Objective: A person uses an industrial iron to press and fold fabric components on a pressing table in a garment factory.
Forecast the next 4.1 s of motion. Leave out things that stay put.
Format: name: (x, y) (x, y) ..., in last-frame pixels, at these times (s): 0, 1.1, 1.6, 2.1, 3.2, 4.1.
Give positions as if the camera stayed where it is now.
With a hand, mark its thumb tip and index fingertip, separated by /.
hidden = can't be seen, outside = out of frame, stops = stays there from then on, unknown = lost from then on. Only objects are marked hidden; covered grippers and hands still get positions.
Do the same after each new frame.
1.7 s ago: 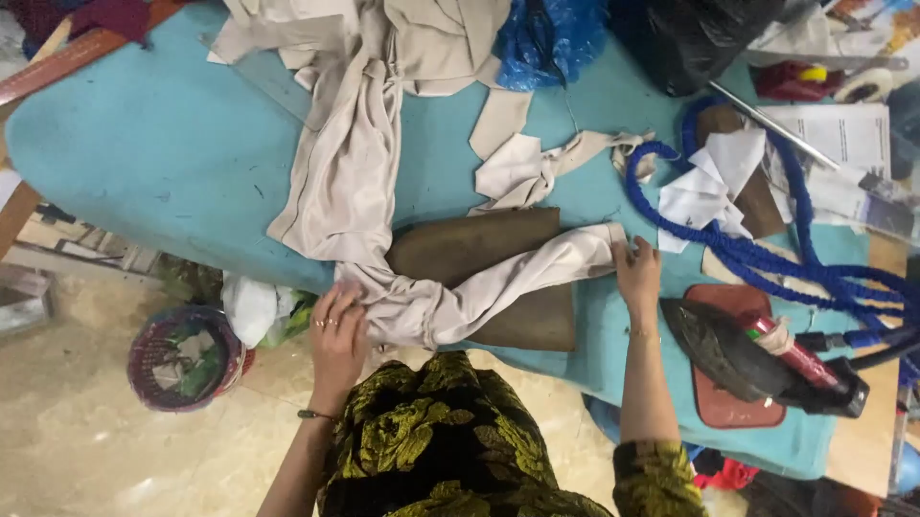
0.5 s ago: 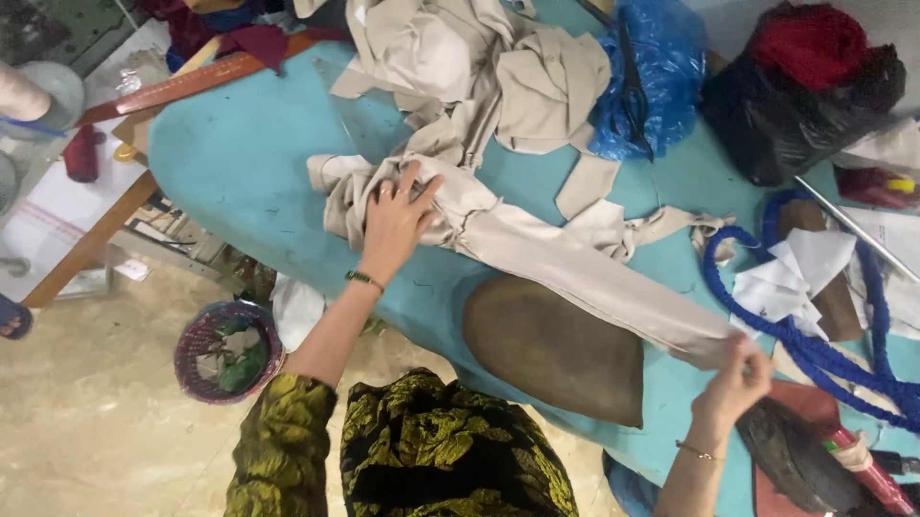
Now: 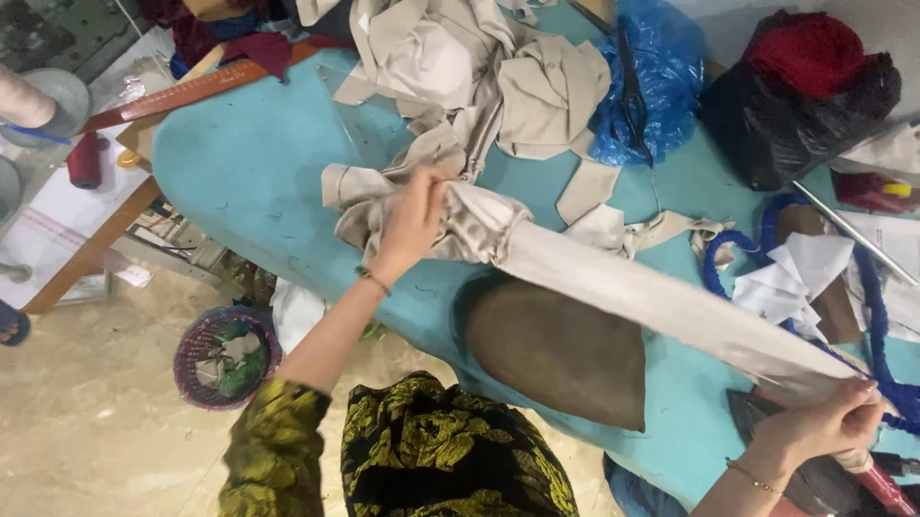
beige long-sleeved garment: (463, 223) (439, 242) (403, 279) (397, 249) (415, 251) (465, 215)
left hand: (443, 184)/(448, 183) (438, 249)/(448, 226) (300, 310)/(299, 286) (373, 216)/(382, 219) (379, 275)/(374, 282) (489, 261)/(469, 280)
right hand: (872, 385)/(836, 414) (751, 407)/(730, 409) (809, 447)/(781, 446) (738, 412)/(726, 413) (662, 348)/(658, 362) (627, 299)/(624, 292)

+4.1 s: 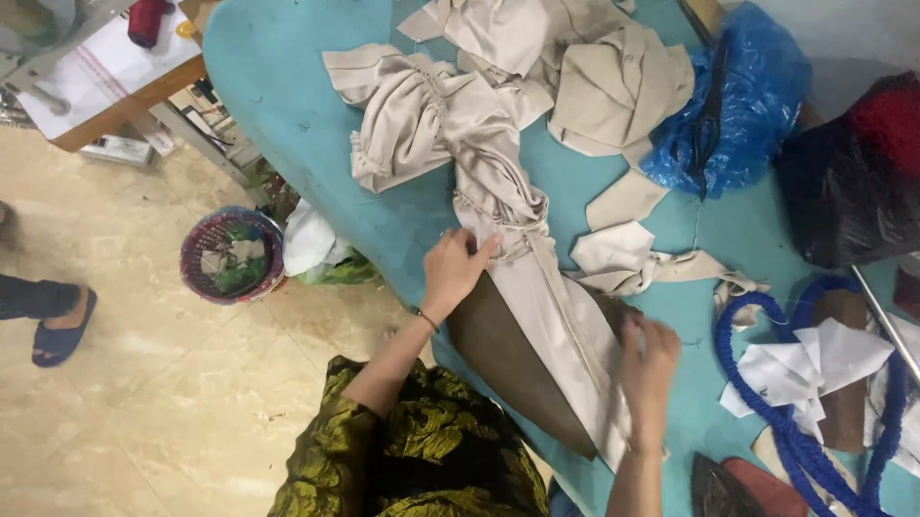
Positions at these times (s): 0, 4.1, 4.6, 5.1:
beige long-sleeved garment: (492, 187) (410, 206) stops
left hand: (500, 240)/(475, 254) (422, 389)/(422, 373) (416, 378)/(413, 362) (426, 382)/(426, 364)

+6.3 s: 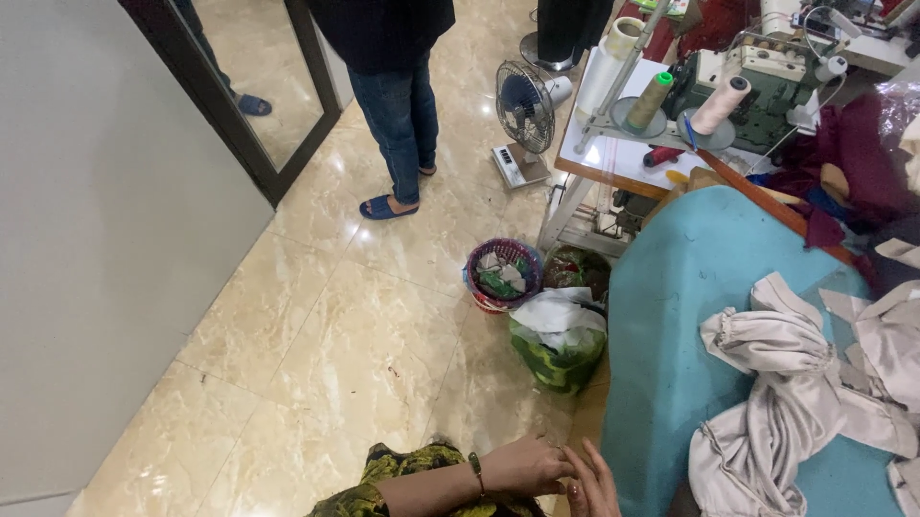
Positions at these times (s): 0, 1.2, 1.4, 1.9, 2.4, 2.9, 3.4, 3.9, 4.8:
left hand: (569, 487)/(579, 470) (559, 482)/(544, 483) (559, 483)/(542, 483) (556, 484)/(534, 482) (544, 474)/(522, 475) (536, 473)/(516, 472) (526, 471)/(520, 469) (522, 465)/(519, 462) (516, 473)/(509, 466)
right hand: (573, 477)/(565, 449) (547, 483)/(542, 454) (543, 486)/(541, 455) (537, 484)/(537, 452) (527, 478)/(529, 445) (519, 474)/(522, 443) (514, 471)/(516, 440) (509, 470)/(514, 434) (502, 474)/(511, 434)

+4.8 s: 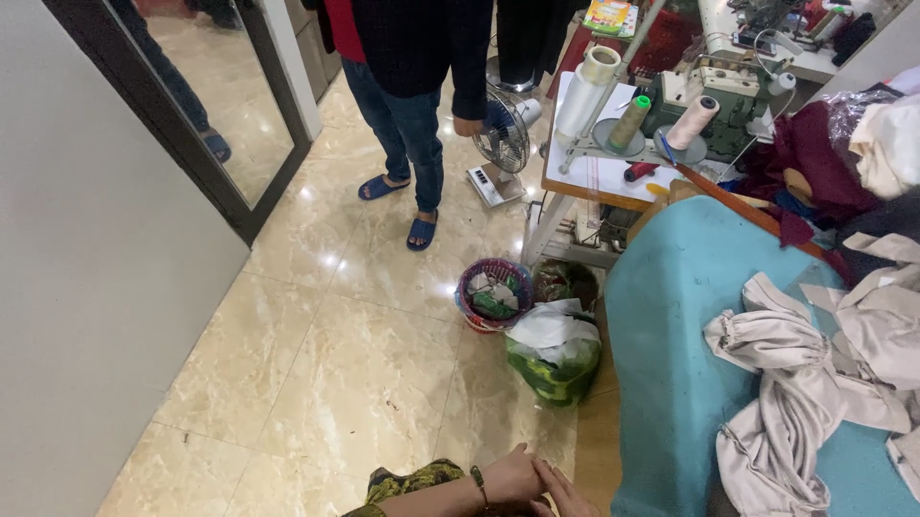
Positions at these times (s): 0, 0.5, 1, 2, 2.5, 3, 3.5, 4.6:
left hand: (544, 497)/(535, 491) (539, 491)/(535, 492) (544, 498)/(532, 491) (538, 495)/(523, 491) (541, 479)/(532, 481) (539, 492)/(530, 489) (537, 486)/(528, 487) (533, 486)/(533, 484)

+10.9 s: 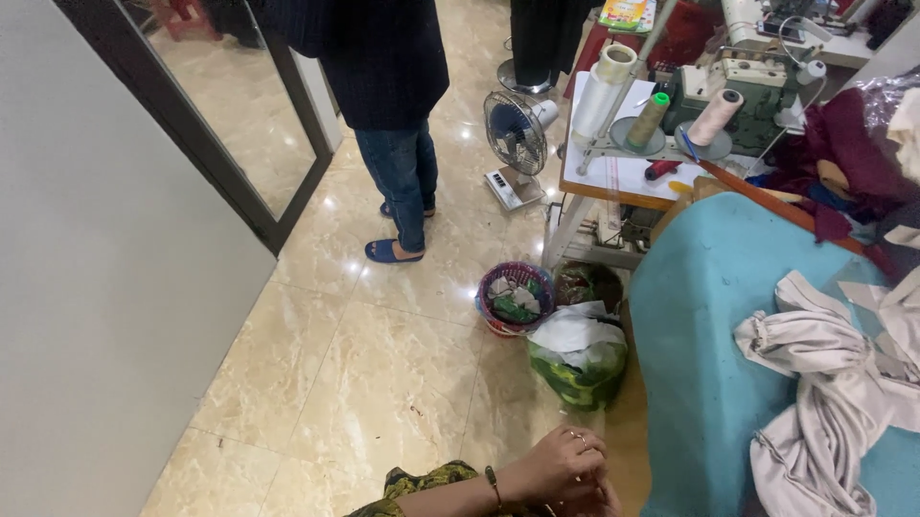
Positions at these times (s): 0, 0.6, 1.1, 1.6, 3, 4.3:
left hand: (608, 476)/(601, 469) (606, 480)/(592, 476) (603, 470)/(588, 467) (600, 472)/(598, 470) (606, 456)/(600, 450) (615, 450)/(614, 443)

